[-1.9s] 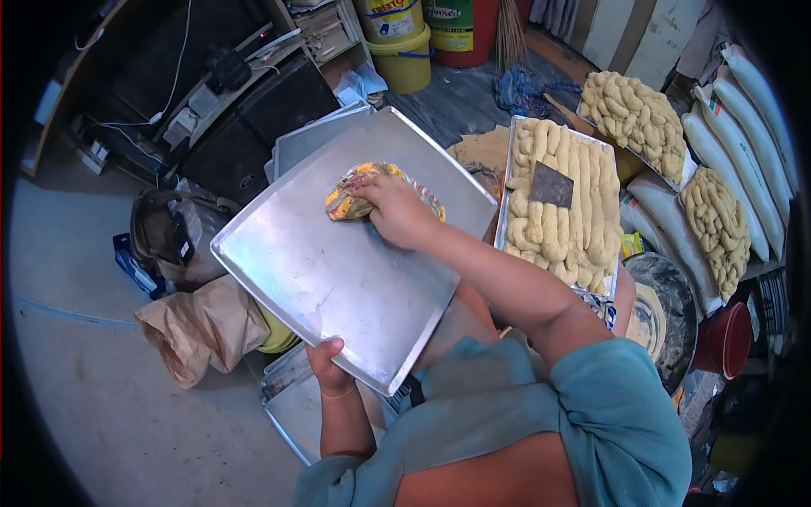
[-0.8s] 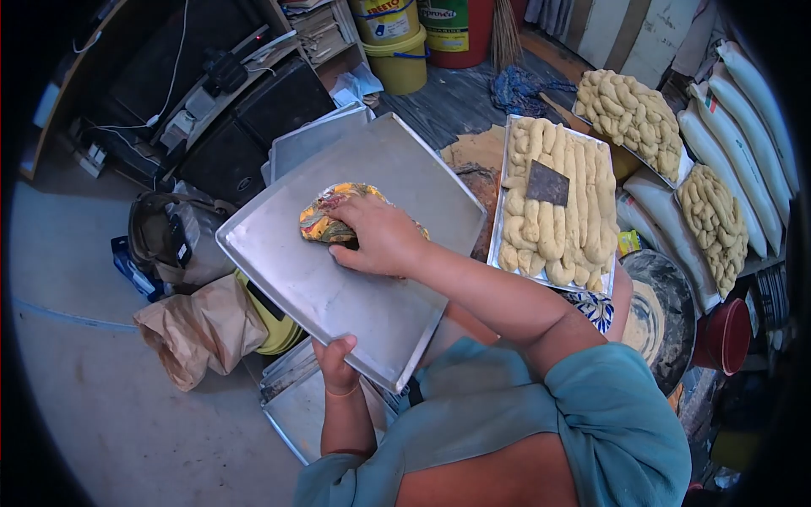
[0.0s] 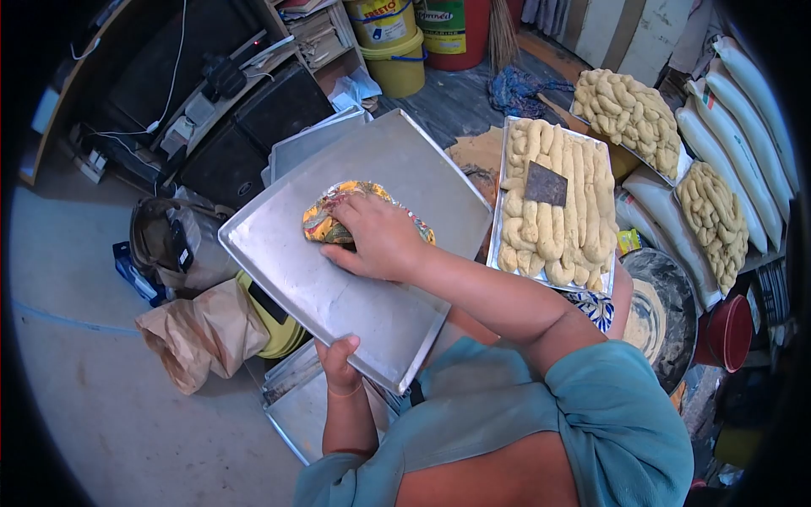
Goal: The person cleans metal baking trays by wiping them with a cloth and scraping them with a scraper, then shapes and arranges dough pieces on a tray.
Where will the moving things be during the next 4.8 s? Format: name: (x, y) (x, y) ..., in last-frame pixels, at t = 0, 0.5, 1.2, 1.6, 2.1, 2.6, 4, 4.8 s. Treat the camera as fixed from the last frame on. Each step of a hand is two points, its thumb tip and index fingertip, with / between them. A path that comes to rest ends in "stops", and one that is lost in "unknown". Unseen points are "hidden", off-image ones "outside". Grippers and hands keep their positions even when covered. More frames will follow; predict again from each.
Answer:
large metal baking tray: (357, 250) (351, 248) (328, 268) (358, 224) (365, 201) (351, 218) (332, 254) (325, 250)
yellow multicolored wiping cloth: (355, 213) (326, 239) (397, 123) (406, 58) (284, 64) (349, 86) (267, 160) (389, 179)
left hand: (351, 342)/(335, 292) (335, 355)/(321, 306) (303, 384)/(302, 340) (318, 396)/(321, 345) (250, 230)/(279, 187) (245, 213)/(248, 182) (211, 229)/(230, 204) (230, 260)/(229, 228)
right hand: (333, 249)/(341, 212) (312, 277)/(284, 248) (375, 99)/(391, 88) (381, 16)/(392, 4) (216, 57)/(251, 20) (299, 87)/(314, 45) (258, 175)/(238, 162) (384, 180)/(383, 152)

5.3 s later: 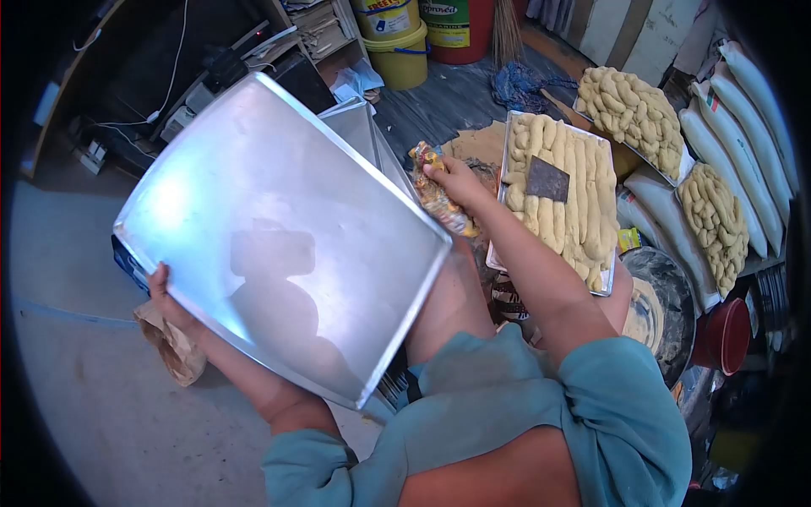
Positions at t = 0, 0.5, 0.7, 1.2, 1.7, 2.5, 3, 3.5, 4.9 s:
large metal baking tray: (285, 234) (317, 172) (333, 180) (323, 190) stops
yellow multicolored wiping cloth: (437, 190) (414, 189) (399, 215) (374, 277) (343, 231) (294, 208) stops
dark square scraper: (547, 179) (547, 179) (547, 179) (547, 179) (547, 179) (547, 179) (547, 179) (547, 179) (342, 215)
long dough piece: hidden hidden hidden hidden hidden (612, 299) (612, 299) (605, 327) (608, 302)
left hand: (159, 267)/(162, 246) (243, 210)/(252, 209) (268, 213)/(259, 214) (331, 235)/(321, 218) (392, 247)/(389, 225) (600, 291)/(613, 270) (635, 312)/(642, 299) (535, 172)/(526, 146) (321, 214)/(318, 215)
right hand: (424, 167)/(424, 167) (401, 168)/(395, 169) (388, 187)/(383, 190) (372, 243)/(363, 254) (380, 220)/(398, 188) (641, 343)/(637, 343) (588, 314)/(590, 316) (636, 310)/(639, 308) (598, 316)/(608, 308)

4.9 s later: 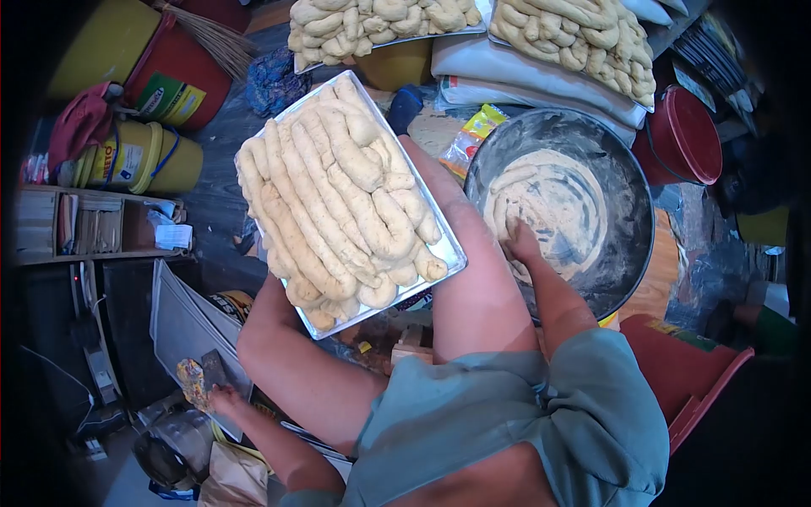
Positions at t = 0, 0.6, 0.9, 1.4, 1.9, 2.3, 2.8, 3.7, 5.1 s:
blue, white and maroon patterned cloth: hidden hidden hidden hidden hidden (409, 333) (478, 301) (500, 320) (490, 317)
long dough piece: (504, 218) (505, 227) (505, 221) (505, 221) (504, 220) (527, 219) (536, 242) (548, 241) (464, 208)
left hand: (206, 382)/(206, 383) (420, 355)/(427, 349) (391, 295)/(384, 277) (391, 290)/(382, 275) (427, 309)/(422, 301) (434, 371)/(433, 353) (441, 321)/(438, 308) (503, 357)/(503, 332) (466, 210)/(472, 199)
right hand: (503, 241)/(511, 220) (502, 261)/(518, 246) (503, 260)/(518, 243) (501, 256)/(518, 243) (505, 259)/(512, 251) (549, 239)/(548, 240) (552, 254)/(553, 253) (562, 234)/(561, 226) (468, 234)/(474, 205)

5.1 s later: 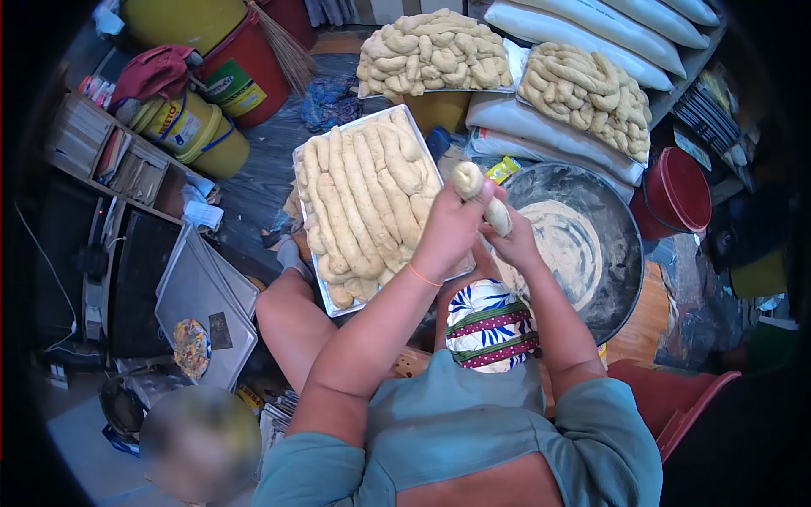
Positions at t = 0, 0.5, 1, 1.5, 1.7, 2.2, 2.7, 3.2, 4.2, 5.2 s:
long dough piece: (483, 198) (424, 229) (369, 234) (369, 233) (371, 234) (376, 232) (384, 230) stops
long dough piece: (521, 221) (521, 221) (521, 221) (521, 221) (521, 221) (521, 221) (521, 221) (521, 221) (512, 279) (553, 266)
left hand: (486, 184)/(490, 183) (365, 228)/(356, 212) (316, 256)/(311, 247) (362, 260)/(353, 227) (356, 258)/(350, 227) (358, 255)/(350, 223) (388, 253)/(378, 213) (466, 239)/(463, 206) (457, 243)/(459, 217) (534, 259)/(539, 229)
right hand: (481, 232)/(488, 211) (494, 235)/(489, 217) (425, 217)/(427, 203) (388, 240)/(382, 205) (392, 239)/(386, 206) (396, 239)/(389, 205) (523, 196)/(537, 178) (507, 296)/(518, 294) (515, 280)/(519, 273) (571, 242)/(565, 248)

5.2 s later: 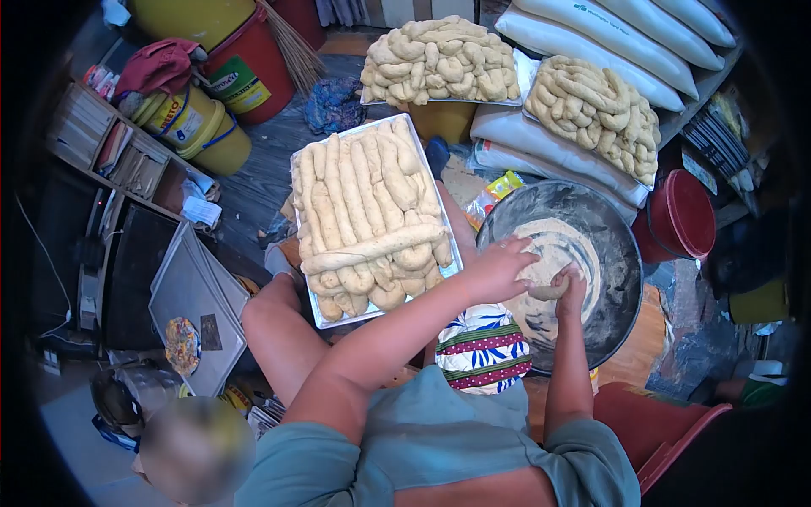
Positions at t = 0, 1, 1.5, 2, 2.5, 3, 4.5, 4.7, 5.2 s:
long dough piece: (549, 289) (573, 281) (569, 275) (584, 288) (592, 282) (571, 284) (576, 293) (557, 287) (558, 290)
left hand: (528, 287)/(536, 255) (577, 273)/(577, 260) (572, 267)/(571, 257) (559, 270)/(563, 244) (578, 287)/(573, 266) (567, 277)/(562, 265) (566, 291)/(582, 277) (562, 277)/(566, 263) (564, 288)/(568, 277)
right hand: (569, 267)/(562, 272) (535, 311)/(545, 292) (548, 301)/(550, 289) (584, 302)/(580, 282) (588, 270)/(584, 246) (548, 293)/(551, 279) (532, 294)/(538, 273) (529, 304)/(535, 282) (525, 307)/(528, 289)

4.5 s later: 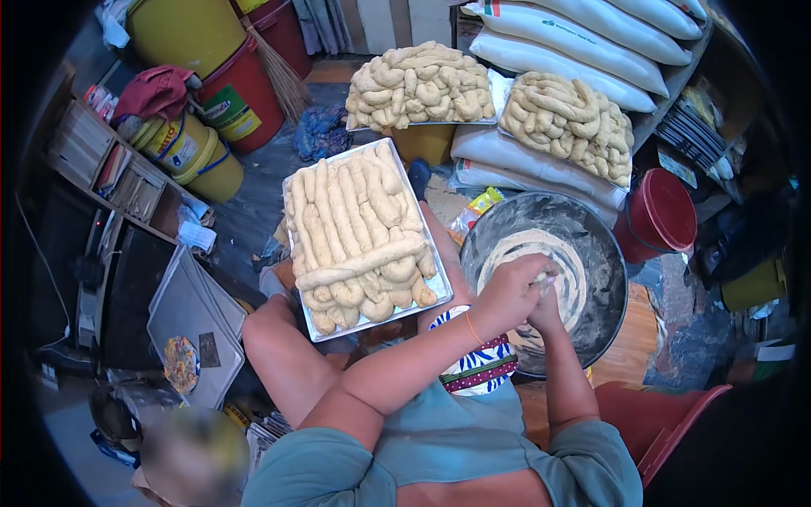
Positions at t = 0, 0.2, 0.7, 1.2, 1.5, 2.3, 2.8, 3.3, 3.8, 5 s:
long dough piece: (542, 281) (529, 280) (530, 282) (529, 289) (536, 294) (358, 250) (345, 253) (346, 253) (320, 263) (320, 263)
left hand: (538, 285)/(552, 270) (532, 271)/(536, 259) (535, 282)/(539, 272) (535, 286)/(539, 275) (542, 291)/(547, 280) (310, 258)/(311, 254) (300, 264)/(298, 258) (330, 275)/(326, 253) (249, 344)/(243, 324) (266, 465)/(263, 470)
right hand: (512, 296)/(517, 276) (512, 307)/(517, 287) (509, 310)/(510, 294) (499, 306)/(506, 281) (497, 306)/(500, 282) (399, 246)/(398, 233) (382, 243)/(383, 235) (366, 260)/(366, 239) (323, 295)/(309, 280) (268, 442)/(246, 440)

